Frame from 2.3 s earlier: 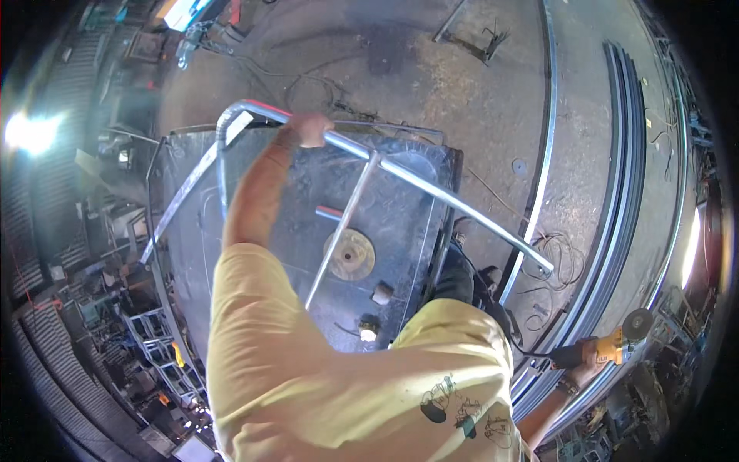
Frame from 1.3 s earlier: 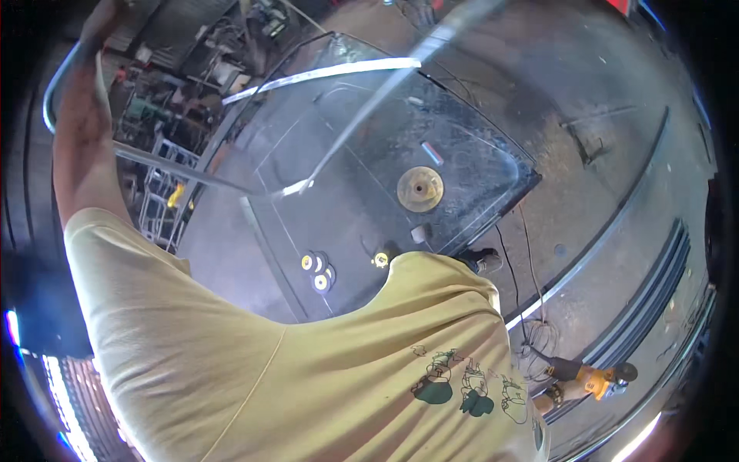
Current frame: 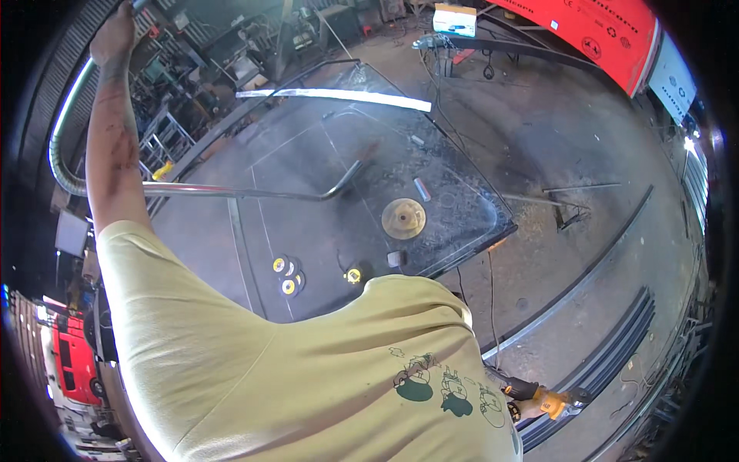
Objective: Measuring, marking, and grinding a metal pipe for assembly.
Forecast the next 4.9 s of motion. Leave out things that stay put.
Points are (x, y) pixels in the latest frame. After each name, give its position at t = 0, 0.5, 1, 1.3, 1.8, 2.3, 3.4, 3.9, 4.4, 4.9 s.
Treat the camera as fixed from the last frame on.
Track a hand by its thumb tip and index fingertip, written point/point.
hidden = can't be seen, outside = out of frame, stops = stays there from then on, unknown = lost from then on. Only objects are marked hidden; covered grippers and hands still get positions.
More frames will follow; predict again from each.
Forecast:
bent silver metal pipe: (66, 110) (98, 125) (283, 145) (391, 266) (413, 350) (383, 334) (384, 307) (422, 285) (458, 260) (461, 262)
yellow angle grinder: (551, 402) (554, 396) (564, 379) (589, 356) (628, 321) (625, 310) (617, 285) (596, 240) (580, 224) (573, 234)
left hand: (131, 12)/(126, 7) (160, 29)/(151, 24) (244, 206)/(227, 188) (355, 299)/(350, 286) (449, 309)/(445, 300) (424, 304)/(422, 295) (365, 318)/(363, 306) (467, 269)/(456, 249) (481, 249)/(478, 239) (477, 249)/(477, 243)
right hand: (529, 380)/(537, 380) (531, 378)/(539, 379) (555, 369)/(560, 369) (582, 340)/(590, 340) (614, 319)/(627, 310) (610, 314)/(621, 304) (604, 298)/(612, 286) (590, 259)/(593, 239) (580, 240)/(576, 226) (571, 247)/(567, 236)

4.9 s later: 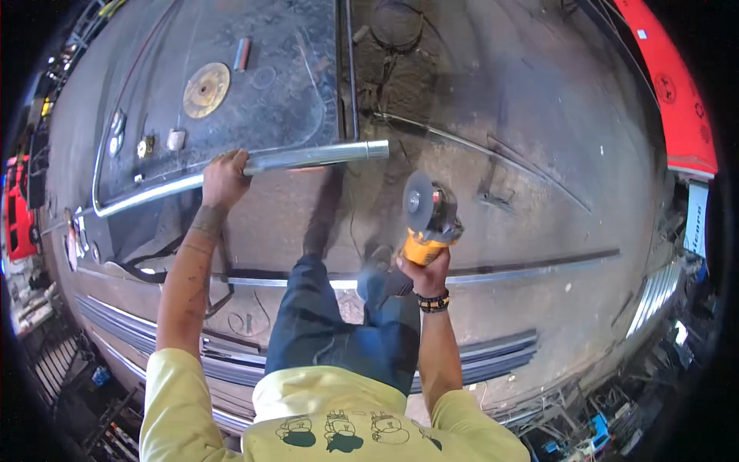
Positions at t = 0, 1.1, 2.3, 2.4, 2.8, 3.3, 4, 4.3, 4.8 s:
bent silver metal pipe: (191, 182) (260, 123) (255, 131) stops
yellow angle grinder: (426, 237) (399, 171) (410, 167) stops
left hand: (241, 168)/(241, 159) (246, 152)/(236, 145) (248, 154)/(241, 140) stops
right hand: (400, 256)/(415, 231) (381, 188)/(395, 165) (386, 181)/(403, 162) (386, 181)/(403, 162) (383, 184)/(396, 170) (384, 182)/(397, 167) stops

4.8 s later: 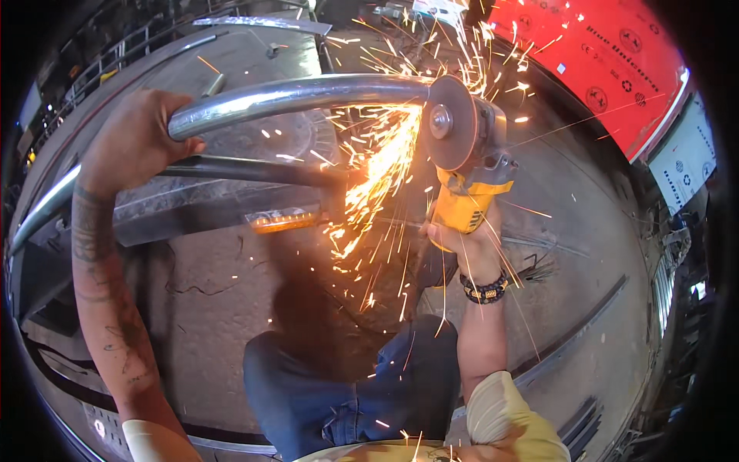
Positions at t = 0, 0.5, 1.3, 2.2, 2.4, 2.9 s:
bent silver metal pipe: (219, 111) (219, 113) (226, 117) (221, 115) (220, 120) (242, 118)
yellow angle grinder: (466, 189) (466, 189) (467, 187) (463, 188) (463, 184) (501, 186)
left hand: (196, 146)/(191, 126) (196, 150)/(189, 128) (193, 147)/(182, 131) (194, 148)/(191, 130) (191, 145)/(183, 133) (208, 163)/(215, 105)
right hand: (433, 227)/(447, 192) (435, 229)/(446, 197) (438, 229)/(450, 193) (439, 230)/(445, 191) (441, 224)/(453, 181) (475, 227)/(478, 191)

